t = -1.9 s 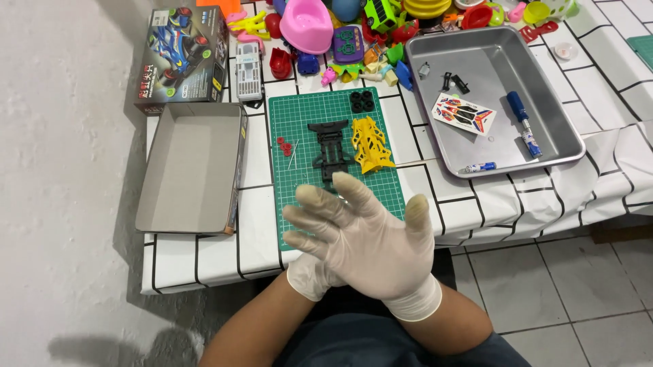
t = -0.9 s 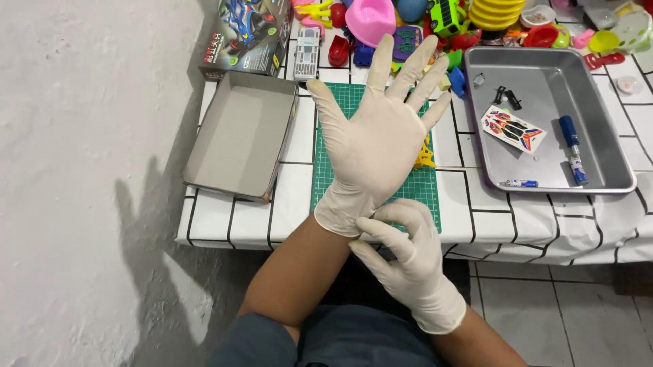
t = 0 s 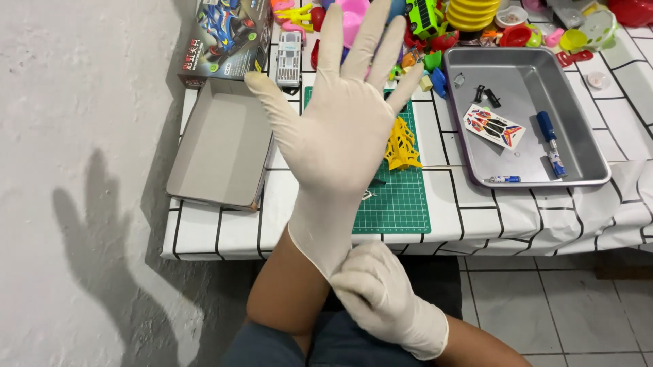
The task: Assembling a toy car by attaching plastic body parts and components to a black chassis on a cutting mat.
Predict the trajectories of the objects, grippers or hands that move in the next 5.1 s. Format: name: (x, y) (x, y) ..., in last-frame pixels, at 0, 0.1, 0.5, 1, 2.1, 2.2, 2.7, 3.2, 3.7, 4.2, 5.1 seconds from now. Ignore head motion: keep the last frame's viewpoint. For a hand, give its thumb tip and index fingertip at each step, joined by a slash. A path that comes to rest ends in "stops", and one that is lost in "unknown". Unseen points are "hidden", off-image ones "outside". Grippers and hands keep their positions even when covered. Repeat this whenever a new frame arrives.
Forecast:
left hand: (248, 80)/(328, 1) (263, 97)/(352, 10) (284, 197)/(370, 58) (321, 195)/(353, 41) (304, 65)/(297, 74) (298, 69)/(293, 95) (347, 94)/(335, 61) (327, 91)/(319, 63) (326, 88)/(320, 66) stops
right hand: (340, 284)/(333, 280) (342, 264)/(340, 258) (375, 224)/(382, 207) (372, 287)/(357, 283) (546, 57)/(550, 80) (543, 59)/(552, 73) (507, 89)/(508, 85) (498, 99)/(492, 99) (489, 106)/(486, 104) (487, 98)/(491, 93) (493, 97)/(491, 103)

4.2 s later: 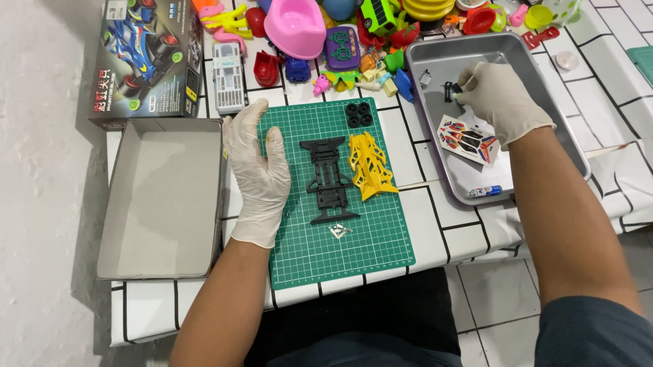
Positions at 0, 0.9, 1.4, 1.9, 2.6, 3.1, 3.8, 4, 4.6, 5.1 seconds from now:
small green gear: (455, 97) hidden hidden hidden hidden (365, 230) stops
small silver motor: (425, 79) (425, 79) (425, 79) (425, 79) (425, 79) (425, 79) (425, 79) (427, 82) (441, 89) (387, 220)
left hand: (273, 131)/(265, 105) (271, 132)/(262, 106) (271, 132)/(262, 107) (272, 134)/(264, 109) (275, 136)/(269, 111) (275, 135)/(270, 110) (276, 131)/(276, 110) (278, 132)/(276, 111) (280, 132)/(277, 112) (283, 130)/(282, 117)
right hand: (458, 99)/(461, 92) (464, 97)/(462, 102) (472, 106)/(462, 108) (371, 226)/(366, 221) (370, 229)/(367, 223) (371, 235)/(367, 227) (435, 88)/(429, 64) (433, 92)/(426, 78) (442, 102)/(439, 100) (394, 231)/(397, 218)

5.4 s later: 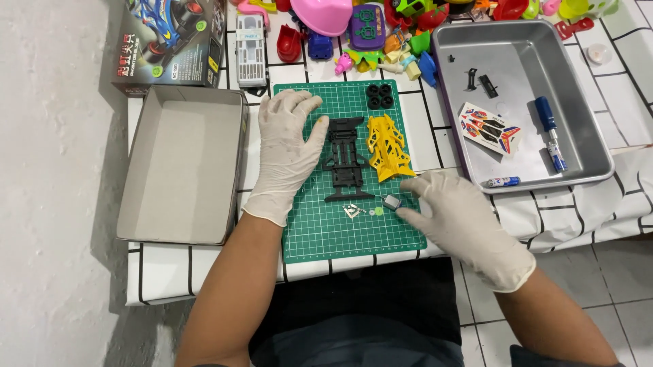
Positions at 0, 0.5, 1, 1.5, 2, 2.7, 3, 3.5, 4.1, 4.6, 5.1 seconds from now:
tiny black plastic switch piece: (451, 58) (451, 58) (413, 78) (371, 99) (341, 119) (340, 132) (349, 119) hidden hidden hidden hidden
left hand: (326, 116)/(321, 102) (317, 113)/(316, 103) (318, 111)/(317, 102) (330, 113)/(328, 91) (339, 116)/(336, 116) (337, 127)/(342, 135) (339, 125)/(345, 120) (343, 157)/(333, 112) (339, 157)/(332, 106) (340, 157)/(329, 96) (339, 156)/(328, 96)
right hand: (404, 208)/(405, 189) (472, 50)/(462, 49) (460, 60)/(454, 60) (376, 101)/(376, 98) (342, 125)/(344, 117) (344, 132)/(337, 127) (354, 121)/(351, 114) (361, 124)/(360, 125) (348, 131)/(353, 133) stops

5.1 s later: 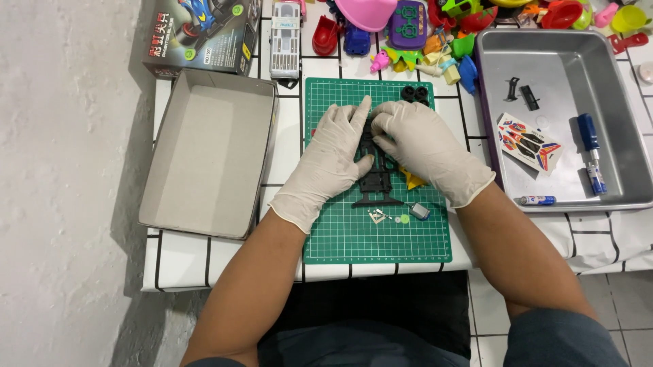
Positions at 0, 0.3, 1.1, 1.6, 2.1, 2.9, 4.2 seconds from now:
left hand: (371, 159)/(367, 96) (370, 157)/(366, 96) (359, 153)/(369, 102) (361, 149)/(370, 100) (350, 127)/(360, 94) (348, 115)/(354, 116) (344, 119)/(341, 95)
right hand: (379, 136)/(384, 138) (377, 138)/(381, 137) (376, 141)/(381, 140) (373, 140)/(379, 140) (386, 129)/(382, 126) (474, 69)/(440, 92) (400, 140)/(403, 131)

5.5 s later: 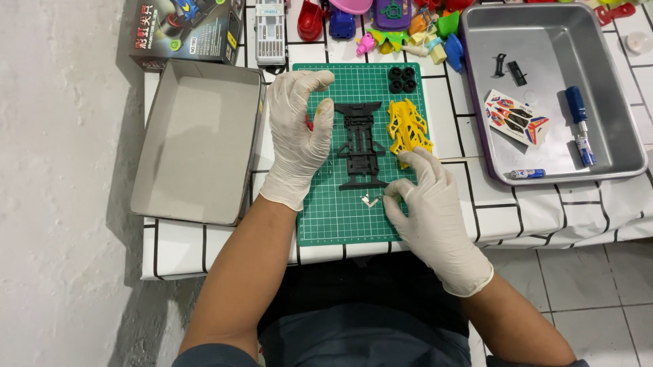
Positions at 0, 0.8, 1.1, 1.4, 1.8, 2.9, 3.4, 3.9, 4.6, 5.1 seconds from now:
black rectangular plastic cover: (516, 72) (516, 72) (516, 72) (516, 72) (516, 72) (516, 72) (516, 72) (517, 68) (518, 60) (369, 98)
left hand: (326, 100)/(331, 81) (340, 116)/(346, 103) (344, 129)/(348, 115) (346, 131)/(348, 119) (348, 133)/(348, 123) (351, 118)/(353, 105) (354, 110)/(354, 100) (345, 97)/(346, 93) (346, 92)/(346, 87) (360, 105)/(360, 76)
right hand: (388, 197)/(392, 199) (372, 125)/(377, 126) (366, 125)/(370, 128) (365, 126)/(372, 129) (372, 123)/(375, 118) (367, 122)/(363, 109) (383, 86)/(376, 71) (464, 54)/(459, 41) (531, 63)/(524, 64) (376, 96)/(370, 95)

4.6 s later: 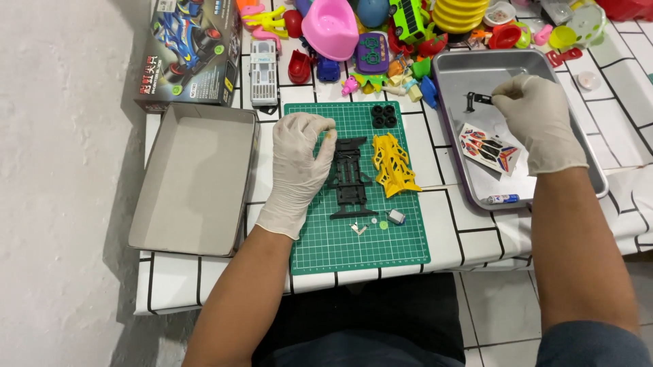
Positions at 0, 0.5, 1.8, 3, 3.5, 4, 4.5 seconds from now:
black toy car chassis: (349, 177) (349, 177) (349, 175) (351, 179) (352, 179) (347, 177) (347, 162)
black rectangular plastic cover: (485, 99) (353, 136) (347, 143) (346, 145) (346, 147) (348, 144) (350, 130)
left hand: (333, 130)/(333, 126) (346, 142)/(345, 117) (338, 147)/(344, 137) (339, 155)/(344, 147) (338, 156)/(340, 151) (338, 154)/(337, 131) (337, 138)/(315, 112)
right hand: (496, 101)/(491, 101) (360, 133)/(355, 132) (363, 148)/(355, 138) (362, 152)/(355, 146) (363, 151)/(355, 147) (361, 157)/(358, 136) (363, 151)/(356, 112)

